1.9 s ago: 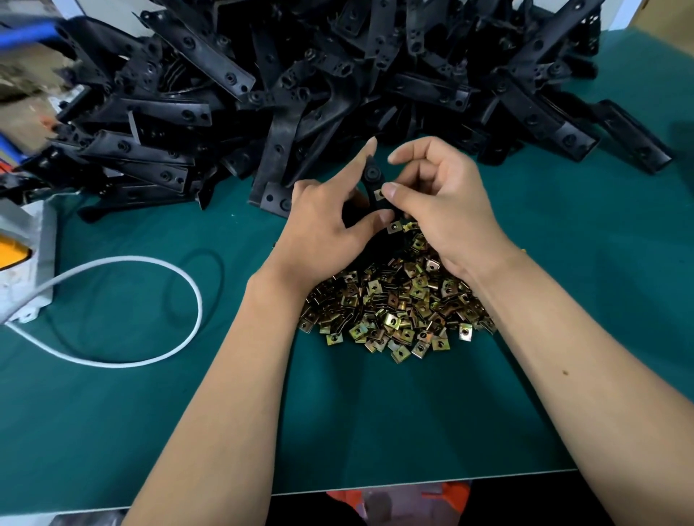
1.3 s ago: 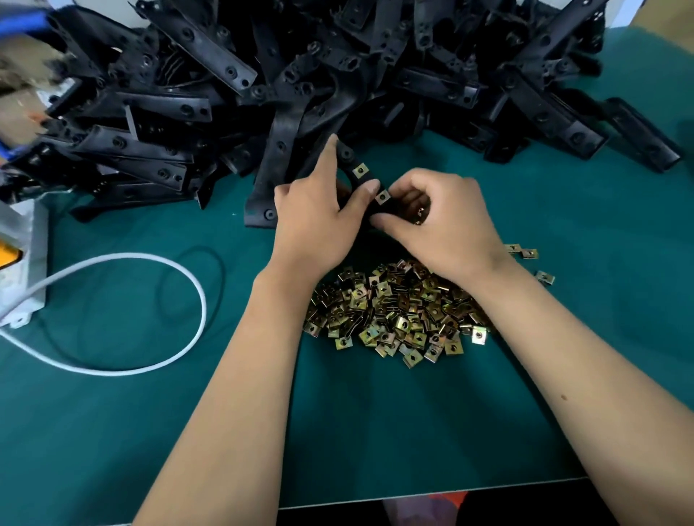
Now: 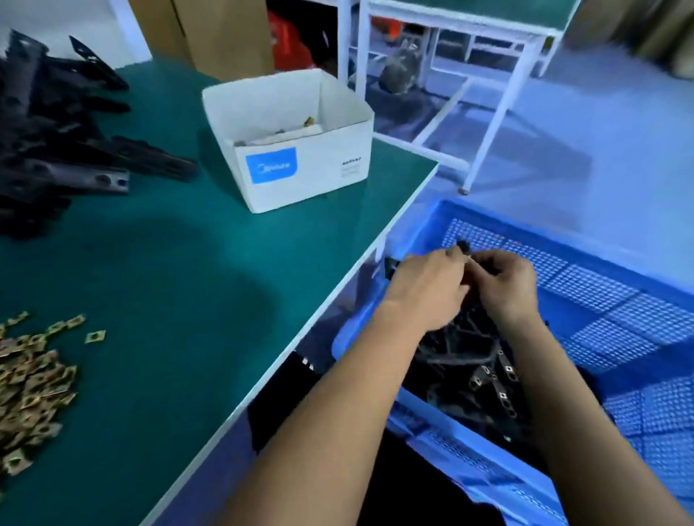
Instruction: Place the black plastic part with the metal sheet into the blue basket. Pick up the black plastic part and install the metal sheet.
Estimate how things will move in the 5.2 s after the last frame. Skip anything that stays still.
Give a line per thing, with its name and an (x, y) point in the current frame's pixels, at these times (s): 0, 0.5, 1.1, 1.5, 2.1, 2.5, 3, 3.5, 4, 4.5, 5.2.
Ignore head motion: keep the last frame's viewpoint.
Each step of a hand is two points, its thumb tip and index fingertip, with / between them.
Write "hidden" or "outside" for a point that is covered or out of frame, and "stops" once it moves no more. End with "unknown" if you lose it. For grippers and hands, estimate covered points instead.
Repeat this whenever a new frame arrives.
black plastic bracket: (460, 255) (447, 306) hidden hidden hidden hidden hidden hidden hidden hidden hidden
left hand: (466, 283)/(454, 258) (432, 288)/(430, 270) outside outside outside outside outside outside outside outside outside
right hand: (459, 258)/(463, 267) (460, 282)/(460, 281) (26, 289)/outside outside outside outside outside outside outside outside outside

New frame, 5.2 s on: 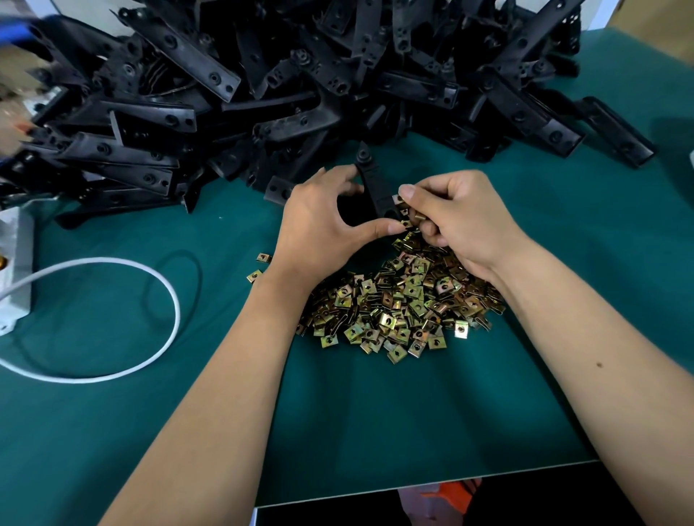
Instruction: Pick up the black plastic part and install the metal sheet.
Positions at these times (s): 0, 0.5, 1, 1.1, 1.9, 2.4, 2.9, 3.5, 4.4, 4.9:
black plastic bracket: (375, 189) (389, 187) (381, 184) (380, 184) (377, 183) (374, 183) (359, 174) (219, 143) (340, 175) (377, 193)
brass metal clip: (398, 200) (399, 197) (401, 194) (401, 195) (400, 196) (395, 201) (373, 196) (237, 148) (354, 189) (387, 213)
left hand: (406, 222)/(367, 177) (419, 220)/(385, 179) (410, 216)/(375, 180) (408, 216)/(372, 178) (409, 213)/(367, 174) (407, 221)/(364, 189) (391, 215)/(341, 185) (255, 151)/(222, 152) (369, 208)/(326, 167) (400, 236)/(356, 139)
right hand: (402, 190)/(396, 206) (404, 187)/(399, 205) (407, 186)/(402, 202) (406, 188)/(400, 203) (405, 187)/(399, 201) (399, 195)/(396, 210) (378, 187)/(376, 204) (236, 289)/(243, 255) (385, 190)/(397, 196) (393, 173)/(391, 166)

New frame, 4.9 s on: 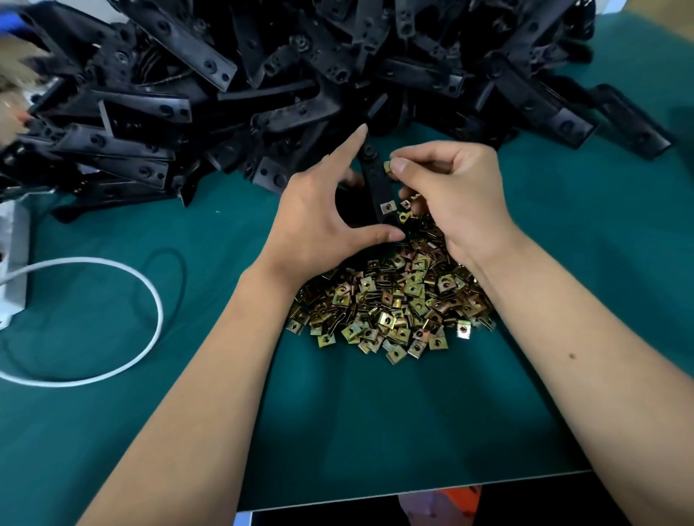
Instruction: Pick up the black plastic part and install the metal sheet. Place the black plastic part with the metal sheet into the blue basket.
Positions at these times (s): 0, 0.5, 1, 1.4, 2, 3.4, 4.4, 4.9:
black plastic bracket: (377, 187) (384, 190) (384, 189) (362, 177) (361, 180) outside hidden hidden
brass metal clip: (388, 207) (391, 207) (394, 207) (373, 195) (374, 199) hidden hidden hidden
brass metal clip: (388, 166) (383, 172) (382, 172) (359, 162) (358, 169) hidden hidden hidden
left hand: (401, 231)/(356, 129) (402, 233)/(360, 129) (405, 232)/(362, 128) (390, 214)/(333, 124) (396, 218)/(329, 127) outside (385, 158)/(412, 151) (268, 161)/(280, 154)
right hand: (395, 165)/(393, 158) (391, 168)/(388, 159) (391, 161)/(392, 151) (378, 183)/(375, 191) (376, 179)/(390, 215) outside (411, 198)/(396, 180) (294, 171)/(280, 153)

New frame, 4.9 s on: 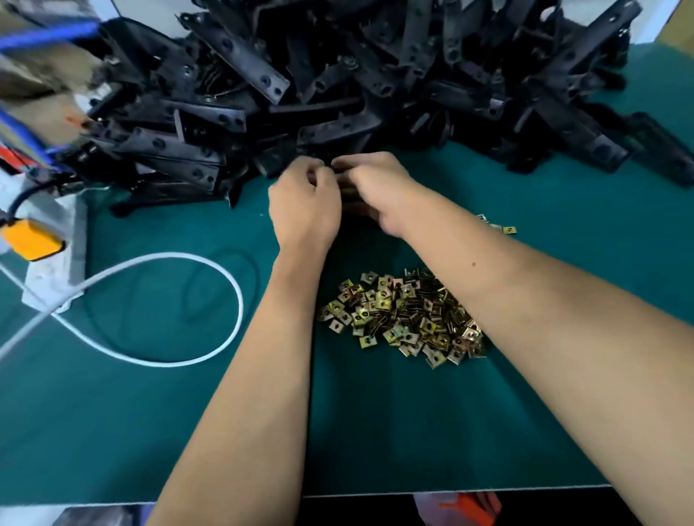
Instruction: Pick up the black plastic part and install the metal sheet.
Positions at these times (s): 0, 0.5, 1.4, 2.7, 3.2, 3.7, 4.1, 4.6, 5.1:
black plastic bracket: (342, 130) (376, 216) (354, 161) (349, 176) (347, 174) (347, 174) (348, 174) stops
left hand: (316, 170)/(326, 164) (339, 154)/(344, 185) (388, 186)/(377, 179) (390, 172)/(398, 172) (391, 169)/(401, 171) (392, 168)/(400, 171) (393, 172)/(403, 174) (391, 172)/(403, 173) (399, 171)/(408, 185)
right hand: (337, 181)/(325, 164) (387, 188)/(409, 184) (437, 165)/(432, 167) (413, 190)/(421, 198) (419, 193)/(414, 176) (416, 201)/(424, 198) (414, 188)/(435, 193) (420, 195)/(418, 178) (416, 195)/(418, 189)

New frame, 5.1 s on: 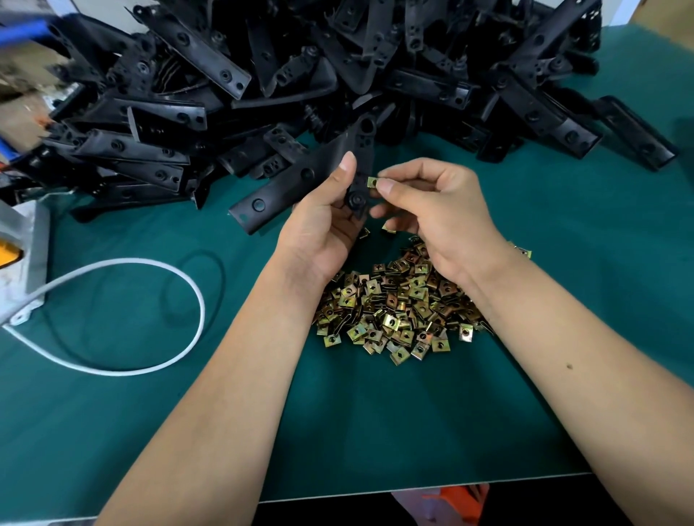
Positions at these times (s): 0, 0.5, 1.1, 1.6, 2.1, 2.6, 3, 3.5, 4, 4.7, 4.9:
black plastic bracket: (317, 169) (325, 165) (327, 170) (332, 172) (296, 175) (295, 177) (300, 177) (304, 175) (320, 174) (328, 173) (329, 174)
brass metal clip: (373, 182) (370, 177) (373, 195) (376, 197) (342, 182) (342, 184) (347, 186) (351, 187) (367, 192) (372, 197) (373, 198)
brass metal clip: hidden hidden hidden hidden (418, 203) (390, 194) (381, 189) (384, 174) (400, 172) (394, 165) (397, 165)
left hand: (359, 164)/(372, 179) (369, 161)/(385, 171) (371, 172)/(366, 165) (377, 173)/(371, 170) (336, 164)/(340, 162) (333, 164)/(337, 164) (340, 165)/(351, 169) (347, 167)/(355, 168) (362, 171)/(373, 171) (368, 174)/(375, 173) (370, 175)/(378, 174)
right hand: (379, 189)/(380, 183) (376, 185)/(386, 173) (447, 168)/(451, 188) (401, 220)/(413, 221) (399, 213)/(404, 204) (397, 202)/(387, 190) (388, 193)/(386, 189) (388, 178)/(389, 177) (405, 169)/(397, 165) (398, 174)/(412, 157) (400, 176)/(413, 155)

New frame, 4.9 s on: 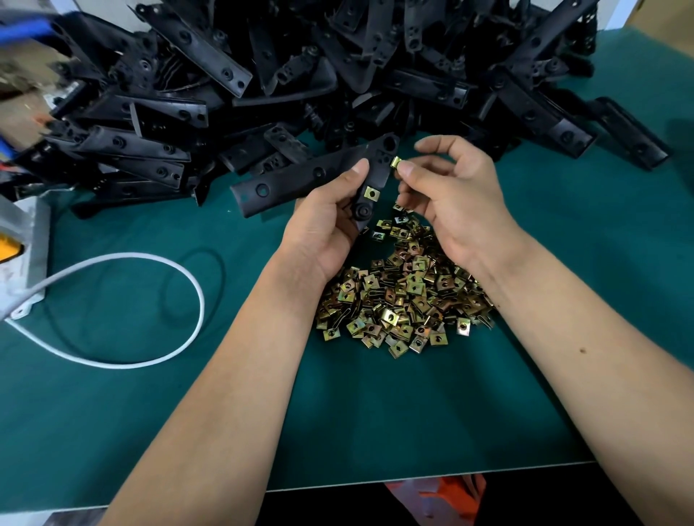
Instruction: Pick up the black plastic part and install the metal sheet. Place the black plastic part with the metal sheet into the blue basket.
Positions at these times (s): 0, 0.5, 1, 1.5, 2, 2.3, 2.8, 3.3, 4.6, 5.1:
black plastic bracket: (329, 170) (332, 171) (337, 174) (339, 175) (348, 159) (378, 148) outside outside hidden hidden
black plastic bracket: (286, 144) (286, 144) (286, 144) (286, 144) (286, 144) (286, 144) (286, 144) (286, 144) (286, 144) (273, 129)
brass metal clip: (372, 194) (373, 198) (376, 210) (382, 210) hidden hidden hidden hidden hidden hidden
left hand: (369, 172)/(377, 171) (373, 176)/(377, 172) (380, 184)/(384, 180) (384, 184)/(383, 178) (389, 176)/(380, 191) (417, 172)/(410, 188) outside outside (288, 186)/(275, 175) (298, 158)/(290, 174)
right hand: (399, 172)/(412, 153) (399, 175)/(416, 151) (394, 183)/(414, 154) (397, 182)/(412, 160) (396, 156)/(428, 148) (426, 157)/(463, 149) outside outside (346, 211)/(339, 161) (323, 162)/(314, 160)

